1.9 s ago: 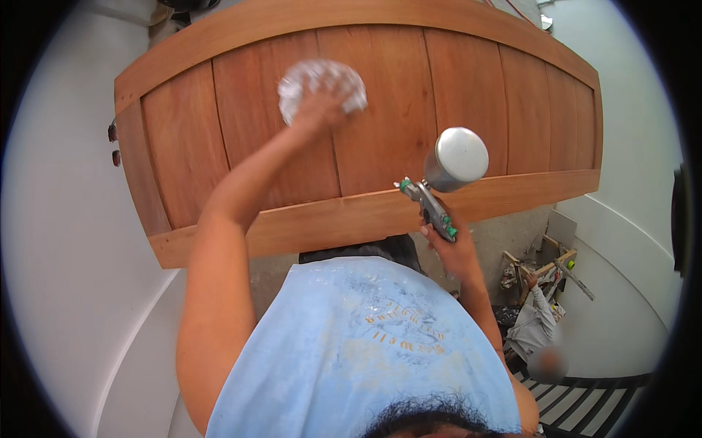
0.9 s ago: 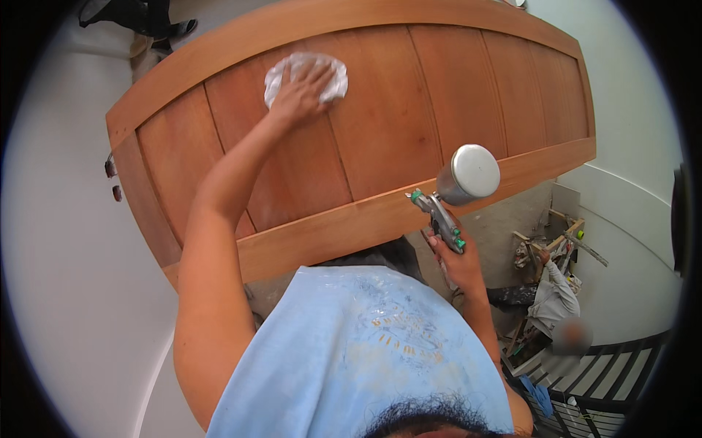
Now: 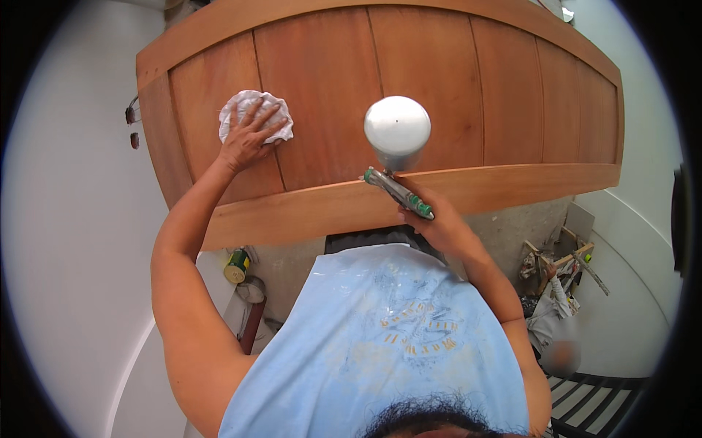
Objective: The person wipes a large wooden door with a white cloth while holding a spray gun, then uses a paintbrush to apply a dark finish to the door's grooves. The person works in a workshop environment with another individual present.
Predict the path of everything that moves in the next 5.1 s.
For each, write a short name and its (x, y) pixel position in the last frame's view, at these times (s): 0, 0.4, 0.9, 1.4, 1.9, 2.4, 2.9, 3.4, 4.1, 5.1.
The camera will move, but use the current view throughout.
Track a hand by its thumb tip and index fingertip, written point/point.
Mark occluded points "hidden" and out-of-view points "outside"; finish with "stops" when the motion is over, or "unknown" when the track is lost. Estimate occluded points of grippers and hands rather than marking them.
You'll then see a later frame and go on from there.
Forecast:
white cloth: (256, 118) (277, 130) (304, 136) (241, 66) (256, 54) (316, 51) (221, 76) (246, 87) (194, 110) (223, 174)
metal spray gun with cup: (395, 170) (393, 173) (393, 161) (376, 105) (288, 46) (313, 11) (204, 49) (181, 68) (233, 94) (335, 157)
left hand: (280, 154)/(295, 131) (295, 157)/(310, 141) (324, 164)/(335, 134) (267, 46)/(244, 39) (290, 48)/(273, 30) (353, 56)/(342, 33) (258, 73)/(239, 54) (272, 74)/(258, 63) (212, 88)/(192, 86) (234, 147)/(212, 150)
right hand: (405, 216)/(398, 180) (401, 215)/(396, 182) (396, 204)/(394, 171) (373, 157)/(378, 140) (286, 97)/(296, 78) (306, 46)/(311, 36) (211, 80)/(215, 72) (194, 94)/(199, 88) (249, 137)/(255, 118) (349, 211)/(348, 189)

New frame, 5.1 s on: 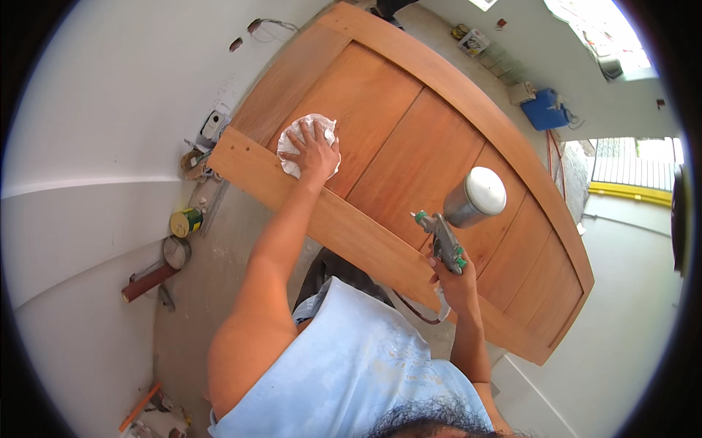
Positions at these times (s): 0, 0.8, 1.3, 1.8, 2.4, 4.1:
white cloth: (308, 146) (235, 120) (283, 99) (304, 104) (283, 120) (511, 360)
metal spray gun with cup: (452, 219) (387, 278) (328, 210) (355, 215) (319, 201) outside
left hand: (340, 139)/(320, 121) (245, 135)/(239, 112) (295, 123)/(299, 96) (289, 131)/(319, 120) (265, 140)/(290, 134) (521, 361)/(522, 355)
right hand: (432, 257)/(436, 244) (358, 320)/(372, 296) (298, 240)/(315, 213) (317, 217)/(344, 201) (290, 227)/(319, 209) outside

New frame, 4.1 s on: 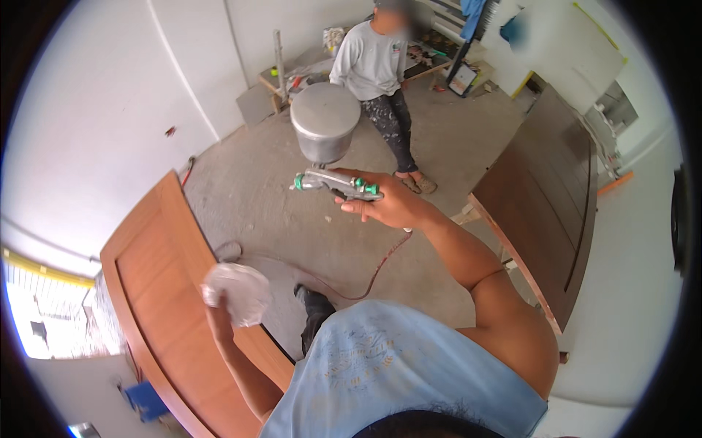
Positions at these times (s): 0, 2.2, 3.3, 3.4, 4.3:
white cloth: (238, 293) (203, 121) (230, 75) (218, 104) hidden
metal spray gun with cup: (326, 164) (275, 69) stops
left hand: (223, 293)/(218, 287) (199, 117)/(199, 123) (216, 65)/(229, 66) (202, 64)/(214, 63) (224, 77)/(229, 76)
right hand: (343, 208)/(327, 172) (270, 80)/(276, 82) (230, 77)/(229, 75) (228, 99)/(228, 99) (249, 43)/(247, 50)

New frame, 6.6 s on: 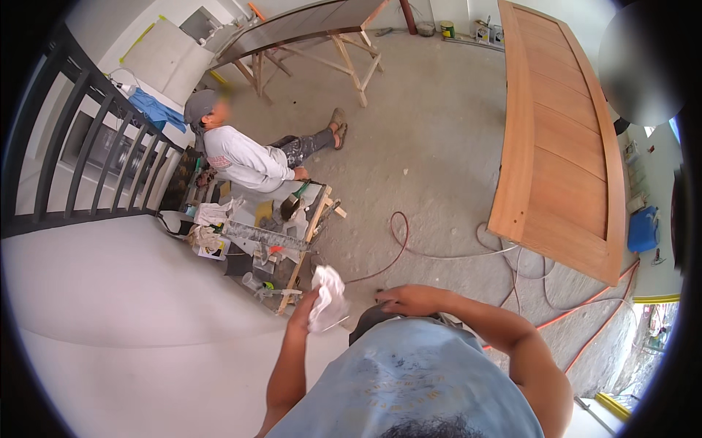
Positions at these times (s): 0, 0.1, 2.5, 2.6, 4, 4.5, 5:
white cloth: (327, 298) (322, 305) (376, 262) (376, 269) (377, 181) (352, 207) (316, 276)
left hand: (316, 280)/(329, 276) (315, 295)/(326, 295) (372, 256)/(369, 255) (373, 258)/(370, 256) (371, 220)/(387, 203) (323, 221)/(335, 217) (295, 272)/(301, 268)
right hand: (380, 312)/(369, 297) (402, 308)/(394, 295) (387, 310)/(387, 304) (385, 312)/(385, 306) (365, 225)/(366, 206) (334, 218)/(341, 213) (332, 276)/(338, 272)

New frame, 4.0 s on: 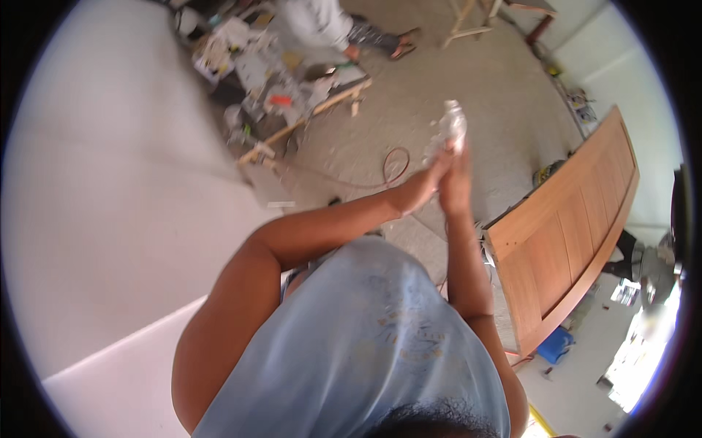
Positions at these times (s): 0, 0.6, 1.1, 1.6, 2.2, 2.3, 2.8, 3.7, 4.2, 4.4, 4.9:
white cloth: (452, 126) (405, 128) (300, 165) (262, 92) (262, 92) (262, 92) (262, 92) hidden hidden hidden hidden
left hand: (448, 157)/(456, 151) (367, 119)/(376, 124) (284, 149)/(292, 148) (292, 127)/(298, 132) (335, 137)/(332, 145) (351, 129)/(347, 137) (405, 105)/(399, 112) (474, 77)/(469, 79) (535, 62)/(528, 56) (554, 62)/(548, 57) (556, 97)/(552, 98)
right hand: (432, 156)/(437, 139) (394, 126)/(398, 126) (333, 175)/(338, 175) (354, 200)/(357, 201) (377, 182)/(381, 184) (383, 179)/(388, 182) (431, 154)/(430, 158) (535, 117)/(530, 123) (544, 96)/(542, 100) (564, 89)/(560, 89) (542, 72)/(539, 73)

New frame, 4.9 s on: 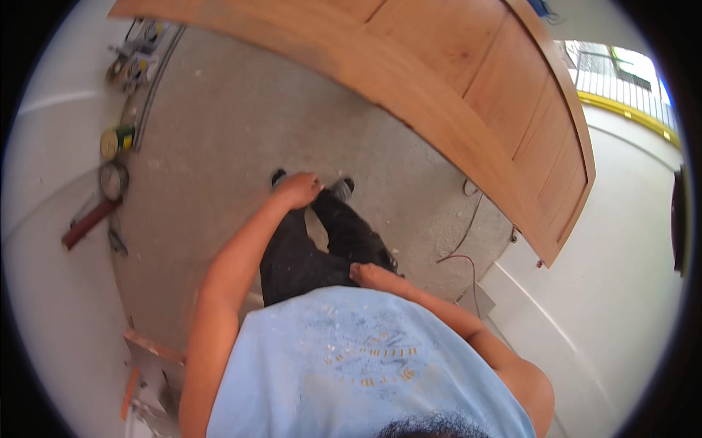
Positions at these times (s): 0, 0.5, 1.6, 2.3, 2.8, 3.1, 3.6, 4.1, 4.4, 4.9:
large green lidded paint bucket: hidden hidden (388, 83) (385, 92) (383, 120) (378, 131) (377, 130) (397, 147) stops
open yellow can of dark finish: hidden hidden (405, 82) (399, 89) (383, 123) (373, 136) (366, 132) (386, 149) stops
plastic-lined container: hidden hidden (420, 76) (417, 89) (401, 132) (393, 143) (391, 142) (404, 155) (404, 156) (416, 166)
small round brown tin: hidden hidden hidden hidden (396, 101) (389, 113) (386, 111) (401, 127) hidden hidden
green-handled paintbrush: hidden hidden (407, 81) (399, 95) (380, 134) (373, 148) (371, 148) (387, 162) (390, 159) (382, 181)
left hand: (321, 184)/(314, 182) (341, 153)/(333, 152) (373, 64)/(372, 72) (370, 73)/(366, 76) (361, 108)/(358, 111) (355, 121)/(353, 123) (351, 123)/(347, 124) (394, 114)/(396, 108) (415, 147)/(419, 150) (433, 159)/(434, 159)
right hand: (351, 275)/(355, 274) (340, 221)/(335, 222) (265, 204)/(265, 204) (266, 202)/(265, 203) (266, 205)/(264, 207) (266, 204)/(264, 206) (269, 201)/(267, 204) (313, 189)/(312, 190) (379, 163)/(382, 166) (368, 186)/(368, 189)

